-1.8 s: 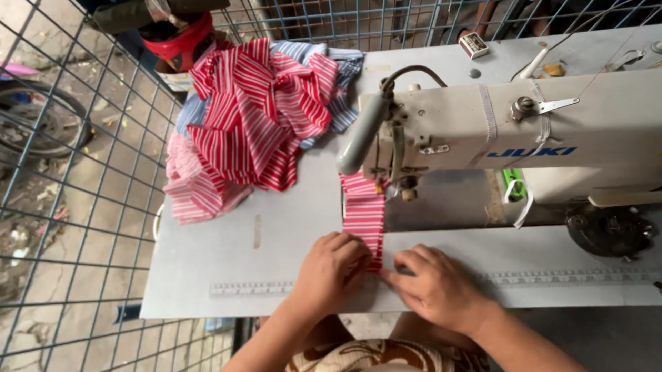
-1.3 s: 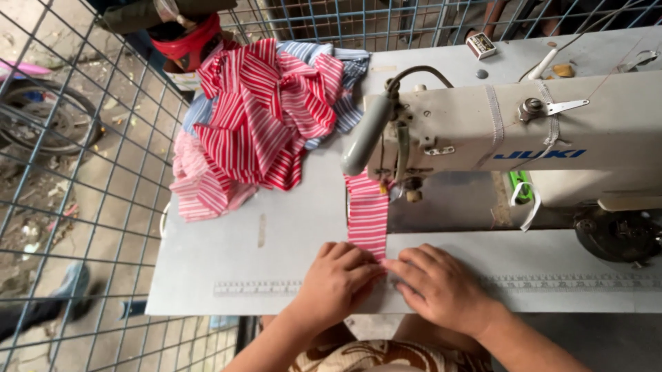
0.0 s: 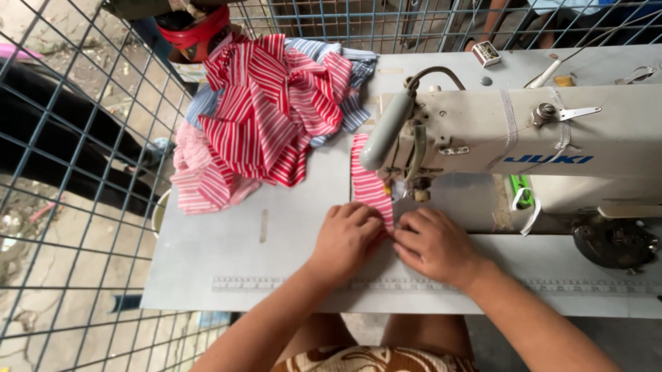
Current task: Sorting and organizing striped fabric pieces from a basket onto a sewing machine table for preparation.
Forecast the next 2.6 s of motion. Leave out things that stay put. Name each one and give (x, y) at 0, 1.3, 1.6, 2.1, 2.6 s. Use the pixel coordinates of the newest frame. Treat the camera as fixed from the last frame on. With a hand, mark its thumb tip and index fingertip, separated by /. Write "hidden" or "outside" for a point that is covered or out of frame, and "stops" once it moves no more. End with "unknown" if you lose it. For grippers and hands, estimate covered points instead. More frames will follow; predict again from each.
small red-and-white striped fabric strip: (370, 186) (355, 159) (363, 179) (360, 166) (360, 166)
left hand: (381, 235)/(381, 228) (365, 201)/(366, 183) (374, 146)/(368, 128) (266, 66)/(252, 57) (231, 32)/(221, 20)
right hand: (394, 245)/(395, 236) (395, 224)/(390, 203) (396, 222)/(391, 204) (395, 221)/(390, 201) (396, 224)/(391, 209)

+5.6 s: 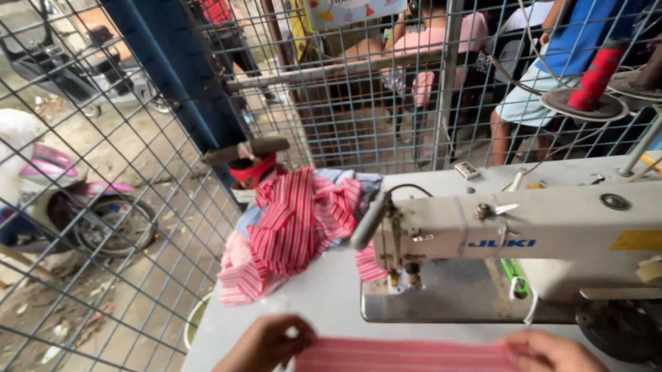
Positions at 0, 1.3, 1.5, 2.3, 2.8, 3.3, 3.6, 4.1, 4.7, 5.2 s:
red striped U-shaped fabric piece: (405, 356) (388, 360) (394, 369) stops
pink striped U-shaped fabric piece: hidden (327, 205) (338, 206) outside outside outside outside outside (395, 286) (389, 327)
left hand: (317, 327)/(316, 328) (342, 231)/(351, 212) (348, 195)/(350, 193) (314, 320)/(306, 320) outside outside/(326, 371) outside outside (307, 277)/(308, 275) (312, 331)/(316, 329)
right hand: (511, 347)/(496, 331) (460, 342)/(457, 320) (465, 341)/(464, 321) (345, 361)/(361, 293) outside/(375, 351) outside (260, 346)/(222, 310) outside (500, 307)/(494, 289) (477, 335)/(465, 317)

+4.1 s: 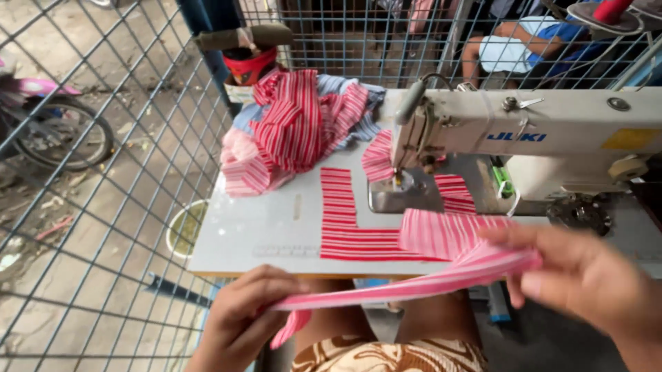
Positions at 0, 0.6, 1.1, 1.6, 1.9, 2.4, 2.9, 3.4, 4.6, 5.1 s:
red striped U-shaped fabric piece: (378, 245) (378, 245) (378, 245) (378, 245) (378, 245) (392, 247) (407, 249) (436, 250) (398, 257) (401, 275)
pink striped U-shaped fabric piece: (414, 284) (414, 169) (397, 211) (401, 219) (405, 229) (406, 232) (407, 239) (436, 241) (385, 254) (396, 270)
left hand: (288, 302)/(303, 292) (331, 158)/(332, 156) (324, 214)/(329, 213) (328, 231)/(333, 229) (331, 242)/(339, 239) (341, 190)/(330, 169) (313, 211)/(317, 188) (306, 235)/(306, 221) (295, 247)/(297, 242) (372, 192)/(378, 188)
right hand: (521, 278)/(487, 237) (495, 195)/(493, 180) (465, 223)/(459, 208) (476, 234)/(468, 221) (483, 245)/(474, 231) (450, 247)/(445, 229) (352, 233)/(351, 231) (372, 245)/(372, 243) (377, 247)/(380, 248) (397, 271)/(398, 269)

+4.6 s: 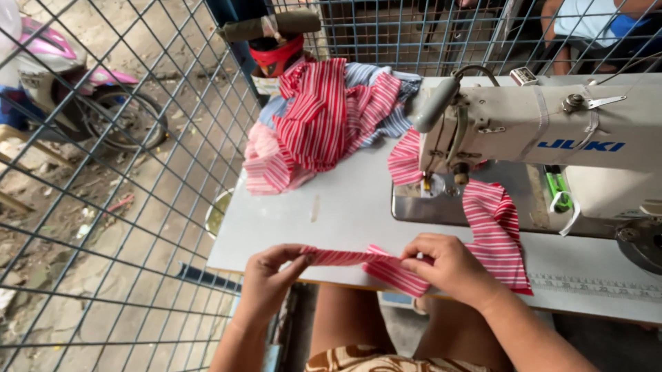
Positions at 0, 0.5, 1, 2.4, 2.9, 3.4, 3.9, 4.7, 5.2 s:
red striped U-shaped fabric piece: (424, 279) (428, 297) (441, 276) (453, 274) (451, 261) (449, 233) (450, 212) (450, 202) (469, 227)
pink striped U-shaped fabric piece: (409, 274) (419, 294) (430, 276) (446, 275) (446, 261) (444, 232) (445, 212) (445, 202) (465, 228)
left hand: (310, 258)/(313, 251) (401, 200)/(407, 195) (429, 203)/(427, 200) (436, 270)/(442, 253) (434, 251)/(437, 235) (426, 227)/(432, 211) (424, 216)/(432, 208) (428, 211)/(434, 197) (412, 195)/(419, 175)
right hand: (401, 263)/(405, 264) (423, 292)/(424, 290) (443, 282)/(442, 276) (456, 268)/(445, 256) (447, 250)/(431, 235) (445, 217)/(433, 207) (446, 199)/(452, 190) (453, 189)/(458, 190) (496, 262)/(473, 217)

